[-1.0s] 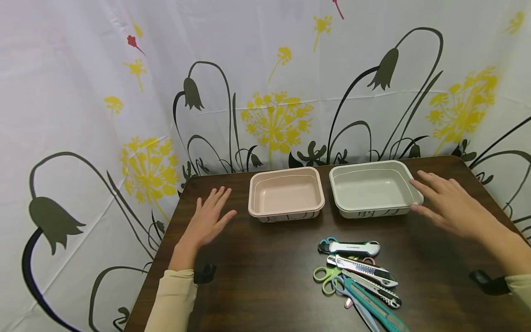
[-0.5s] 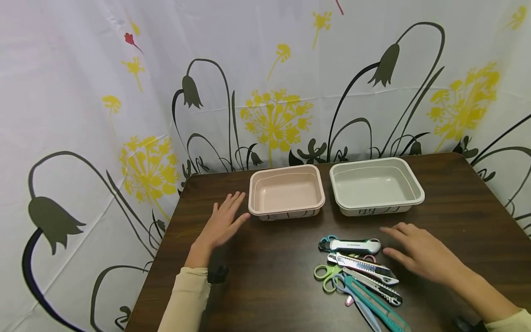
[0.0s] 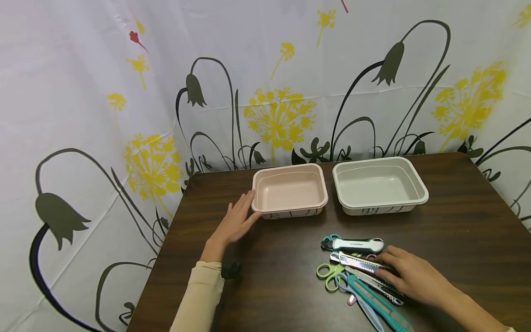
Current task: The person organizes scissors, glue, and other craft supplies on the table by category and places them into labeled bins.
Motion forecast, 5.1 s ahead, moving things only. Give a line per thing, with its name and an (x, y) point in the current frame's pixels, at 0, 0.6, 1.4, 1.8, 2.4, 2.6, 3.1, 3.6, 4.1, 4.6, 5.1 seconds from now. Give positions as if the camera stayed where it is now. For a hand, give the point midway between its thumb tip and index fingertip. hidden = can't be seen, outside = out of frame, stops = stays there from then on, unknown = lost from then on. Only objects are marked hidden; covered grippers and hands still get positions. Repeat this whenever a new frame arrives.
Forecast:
silver and black utility knife: (363, 266) (364, 265) (366, 262) (362, 243) (318, 196) (311, 198) (310, 198) (305, 198) (299, 201) stops
right hand: (360, 266) (359, 265) (362, 264) (357, 241) (319, 196) (310, 193) (300, 193) (298, 195) (298, 199) (297, 197) (309, 202)

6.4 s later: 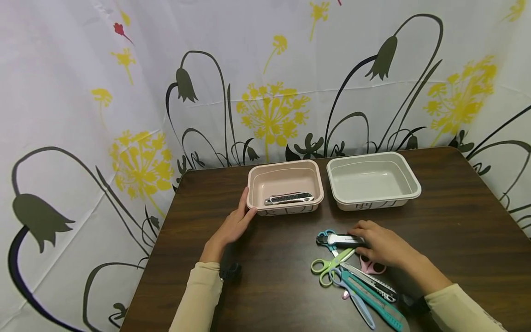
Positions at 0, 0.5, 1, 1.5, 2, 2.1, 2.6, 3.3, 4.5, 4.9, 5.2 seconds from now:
white utility knife with black grip: (345, 240) (346, 240) (342, 237) (320, 219) (302, 205) (299, 203) (295, 199) (292, 198) stops
right hand: (339, 240) (340, 241) (337, 236) (318, 216) (299, 203) (296, 201) (290, 197) (284, 199) (290, 195) (314, 215) (340, 246)

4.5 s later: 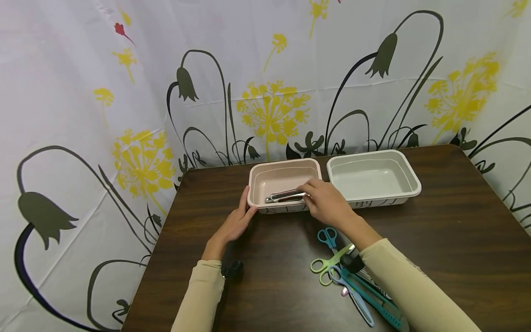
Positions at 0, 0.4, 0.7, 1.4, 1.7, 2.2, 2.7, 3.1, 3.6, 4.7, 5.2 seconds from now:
slim silver utility knife with black ridges: (368, 278) (368, 278) (368, 278) (369, 278) (369, 277) (369, 277) (369, 277) (372, 278) (368, 260) (324, 203) (310, 195)
right hand: (290, 193) (313, 213) (339, 244) (364, 279) (364, 280) (363, 282) (363, 283) (366, 281) (362, 263) (321, 204) (310, 193)

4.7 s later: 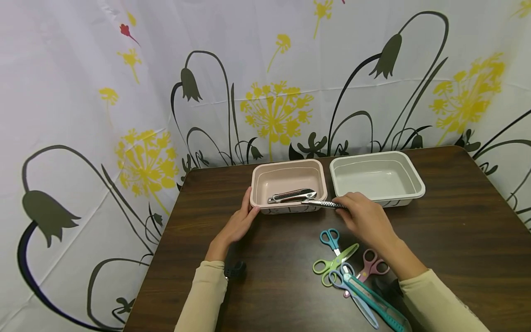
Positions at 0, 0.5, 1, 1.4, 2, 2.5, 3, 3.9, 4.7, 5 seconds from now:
slim silver utility knife with black ridges: (327, 204) (313, 196) (307, 197) (303, 198) stops
right hand: (324, 205) (313, 194) (308, 194) (302, 198) (297, 197) (297, 196) (304, 189) (305, 191) (331, 225) (352, 264)

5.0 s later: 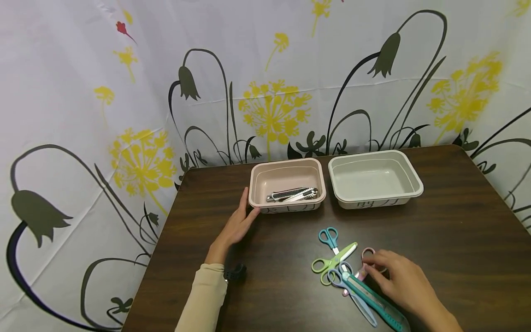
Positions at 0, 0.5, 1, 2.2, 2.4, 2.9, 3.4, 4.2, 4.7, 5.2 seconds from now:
teal utility knife: (373, 298) (373, 299) (372, 298) (353, 265) (346, 254) (332, 225) (316, 206) (300, 198) stops
right hand: (351, 263) (365, 303) (362, 306) (346, 269) (340, 258) (328, 227) (313, 208) (298, 198) (293, 198) (290, 200)

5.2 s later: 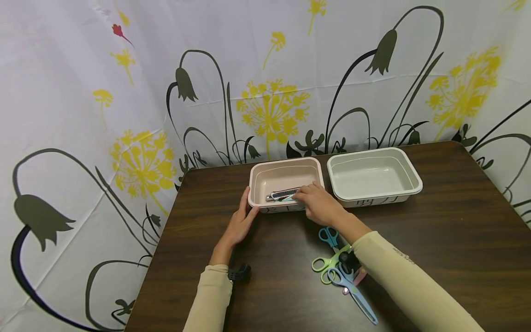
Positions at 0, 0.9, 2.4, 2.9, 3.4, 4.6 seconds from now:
pale blue scissors: (353, 290) (353, 290) (352, 289) (353, 288) (353, 292) (382, 232)
right hand: (289, 199) (290, 199) (343, 301) (346, 300) (347, 300) (374, 234)

